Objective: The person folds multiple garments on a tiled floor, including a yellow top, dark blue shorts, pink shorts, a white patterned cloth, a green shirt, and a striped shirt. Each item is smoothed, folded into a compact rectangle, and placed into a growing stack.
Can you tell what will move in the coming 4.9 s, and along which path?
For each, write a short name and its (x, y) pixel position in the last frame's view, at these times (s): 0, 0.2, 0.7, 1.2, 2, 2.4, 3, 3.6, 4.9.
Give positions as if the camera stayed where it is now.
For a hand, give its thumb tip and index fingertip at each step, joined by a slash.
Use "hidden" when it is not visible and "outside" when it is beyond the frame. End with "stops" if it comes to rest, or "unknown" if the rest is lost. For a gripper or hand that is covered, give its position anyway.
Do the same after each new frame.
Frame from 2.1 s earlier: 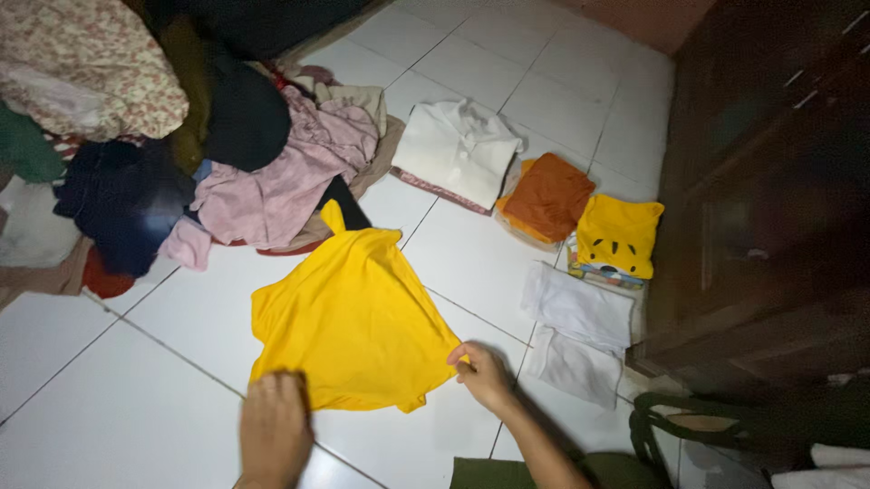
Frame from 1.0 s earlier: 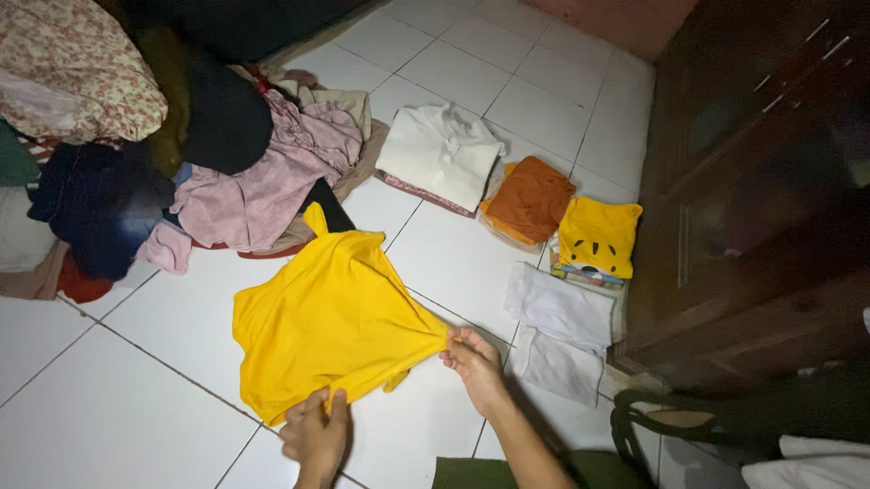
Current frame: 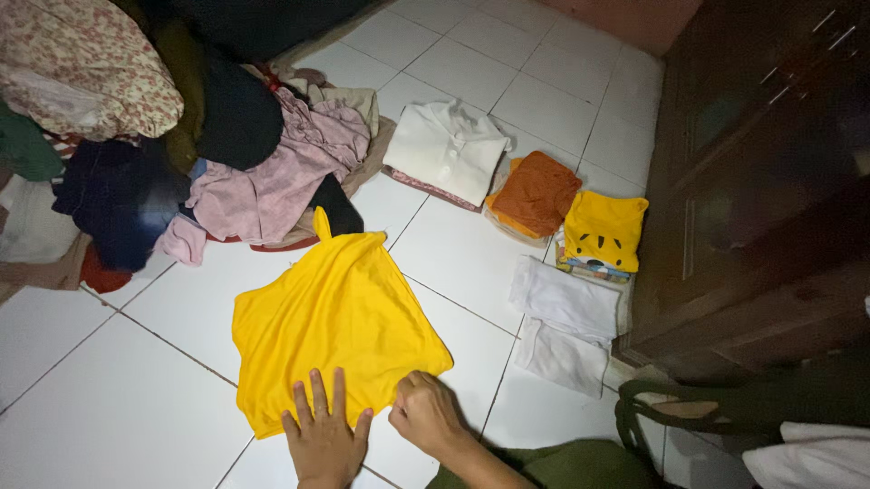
yellow sleeveless tiger top: (333, 333) (333, 332) (337, 358) (342, 375) (338, 359) (322, 361) (325, 355) (336, 366) (344, 380)
left hand: (366, 412)/(333, 372) (363, 409)/(311, 372) (359, 442)/(319, 403) (229, 343)/(222, 360) (258, 330)/(251, 317) (348, 360)/(321, 323) (345, 388)/(298, 364) (327, 427)/(277, 385) (284, 478)/(252, 485)
right hand: (395, 406)/(404, 402) (392, 405)/(399, 390) (424, 428)/(412, 407) (390, 271)/(404, 289) (384, 269)/(390, 254) (426, 364)/(442, 355) (437, 350)/(435, 354) (454, 409)/(466, 392) (483, 441)/(487, 423)

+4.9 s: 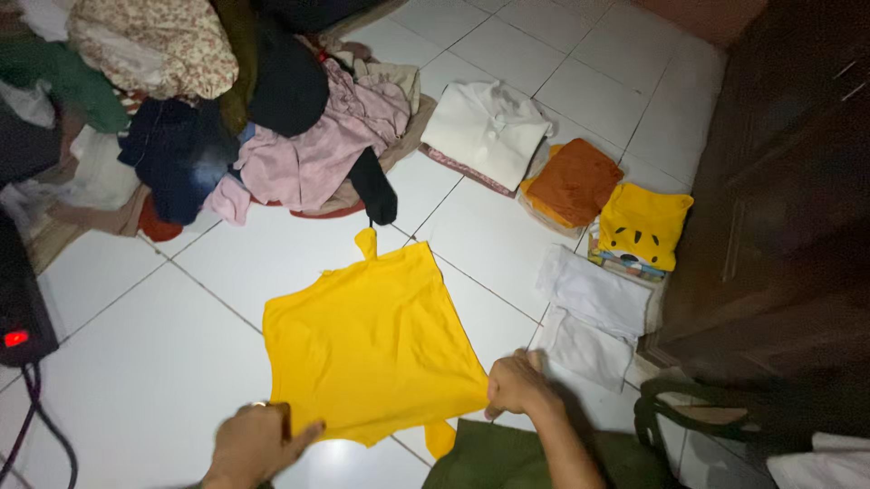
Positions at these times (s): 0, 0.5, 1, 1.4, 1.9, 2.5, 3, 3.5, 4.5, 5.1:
yellow sleeveless tiger top: (367, 346) (369, 349) (369, 344) (364, 337) (365, 349) (370, 344) (365, 340) (362, 326) (358, 336) (356, 335)
left hand: (305, 429)/(275, 431) (272, 311)/(260, 309) (356, 321)/(348, 286) (344, 332)/(301, 265) (335, 361)/(320, 316) (288, 446)/(315, 418) (284, 421)/(294, 408) (282, 397)/(276, 376) (356, 364)/(343, 352) (383, 381)/(372, 335)
right hand: (496, 422)/(501, 405) (339, 369)/(345, 320) (360, 311)/(359, 277) (415, 277)/(436, 237) (431, 369)/(440, 318) (476, 421)/(465, 398) (464, 371)/(462, 369) (458, 346)/(457, 342) (419, 334)/(413, 346) (419, 365)/(432, 319)

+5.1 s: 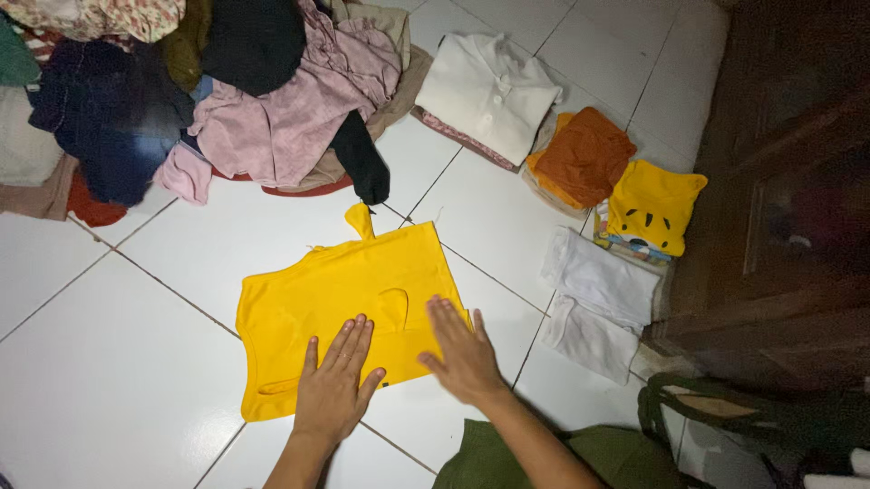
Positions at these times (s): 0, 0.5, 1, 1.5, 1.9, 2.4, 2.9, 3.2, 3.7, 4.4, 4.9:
yellow sleeveless tiger top: (349, 321) (351, 323) (353, 322) (352, 333) (340, 337) (333, 336) (335, 340) (330, 345) (351, 338) (337, 344) (323, 346)
left hand: (380, 371)/(368, 321) (250, 296)/(242, 270) (241, 306)/(243, 294) (283, 324)/(281, 297) (345, 319)/(338, 305) (376, 331)/(375, 292) (383, 336)/(376, 290) (385, 336)/(372, 296) (439, 324)/(423, 285) (273, 338)/(312, 315) (266, 339)/(231, 317)
right hand: (419, 353)/(433, 302) (423, 235)/(409, 212) (434, 242)/(431, 234) (417, 289)/(416, 286) (373, 297)/(376, 287) (394, 322)/(377, 300) (397, 308)/(407, 264) (426, 303)/(453, 274) (440, 305)/(454, 308) (303, 349)/(314, 315) (324, 345)/(324, 298)

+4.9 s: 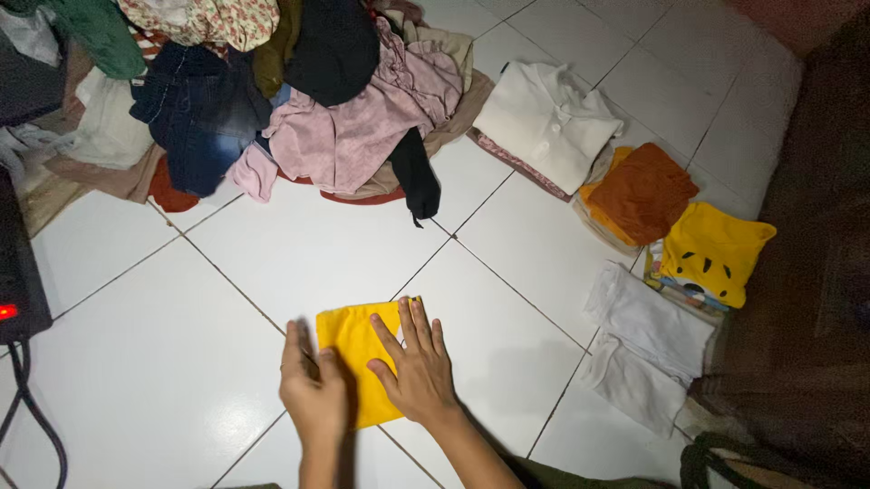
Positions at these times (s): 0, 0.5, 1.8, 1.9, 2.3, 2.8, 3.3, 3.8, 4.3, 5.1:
yellow sleeveless tiger top: (371, 363) (373, 364) (430, 371) (429, 369) (416, 370) (529, 265) (588, 253) (573, 249) stops
left hand: (320, 350)/(289, 324) (392, 363)/(371, 338) (410, 382)/(391, 339) (420, 382)/(409, 343) (387, 376)/(345, 357) (482, 257)/(477, 234) (560, 255)/(572, 228) (570, 262)/(575, 235) (456, 303)/(459, 269) (367, 308)/(356, 274)
right hand: (372, 363)/(377, 316) (410, 362)/(428, 343) (435, 407)/(449, 356) (434, 408)/(444, 360) (451, 398)/(477, 377) (555, 289)/(581, 266) (595, 280)/(622, 255) (574, 264)/(589, 250) (505, 283)/(525, 256) (399, 229)/(415, 207)

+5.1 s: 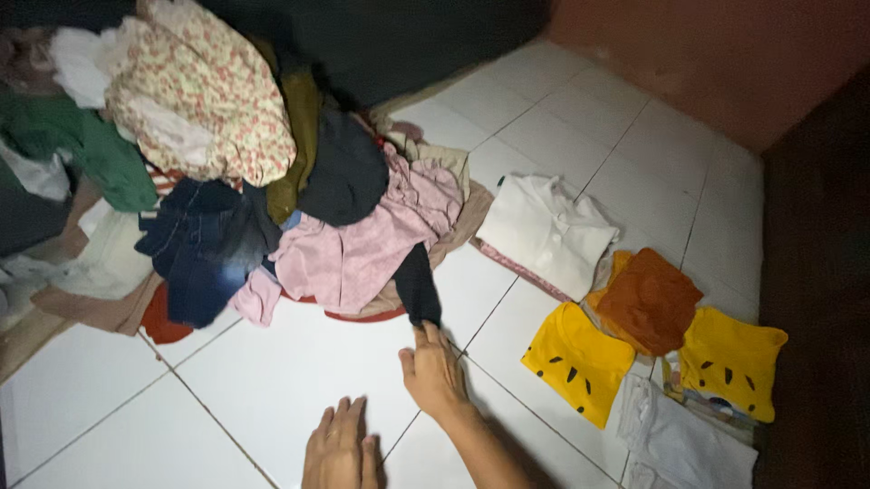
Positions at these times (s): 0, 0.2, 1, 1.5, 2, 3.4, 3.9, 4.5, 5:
black sock: (419, 288) (401, 335) outside outside outside hidden outside stops
dark blue denim shorts: (207, 244) (207, 244) (207, 244) (207, 244) (207, 244) (214, 275) (349, 406) outside outside
left hand: (366, 439)/(355, 398) (367, 422)/(369, 413) outside/(398, 479) (247, 488)/(204, 447) outside (96, 289)/(187, 264) (303, 406)/(347, 373) outside outside
right hand: (401, 353)/(416, 327) (397, 413)/(397, 395) outside outside/(315, 442) outside (282, 292)/(279, 292) (452, 439)/(460, 404) outside outside

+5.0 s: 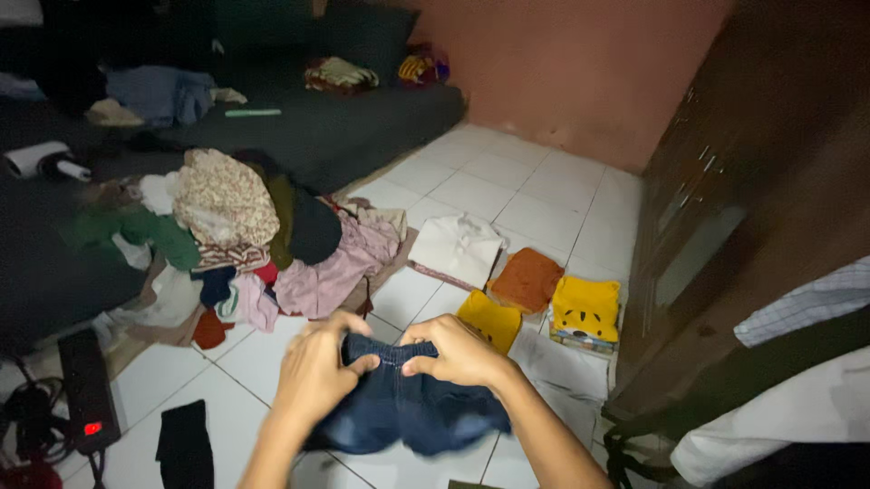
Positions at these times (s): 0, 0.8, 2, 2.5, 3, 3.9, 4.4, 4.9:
dark blue denim shorts: (398, 401) (411, 415) (404, 401) (395, 413) (393, 409) (390, 417) (384, 414) (392, 404)
left hand: (372, 361)/(358, 329) (415, 376)/(401, 334) (334, 464)/(350, 441) (368, 443)/(335, 444) (362, 437)/(333, 424) (380, 437)/(370, 409) (394, 469)/(363, 413) (387, 455)/(377, 413)
right hand: (406, 375)/(406, 353) (386, 376)/(399, 338) (381, 477)/(375, 442) (446, 397)/(456, 398) (453, 397)/(460, 390) (441, 396)/(460, 407) (450, 391)/(460, 384) (386, 423)/(400, 375)

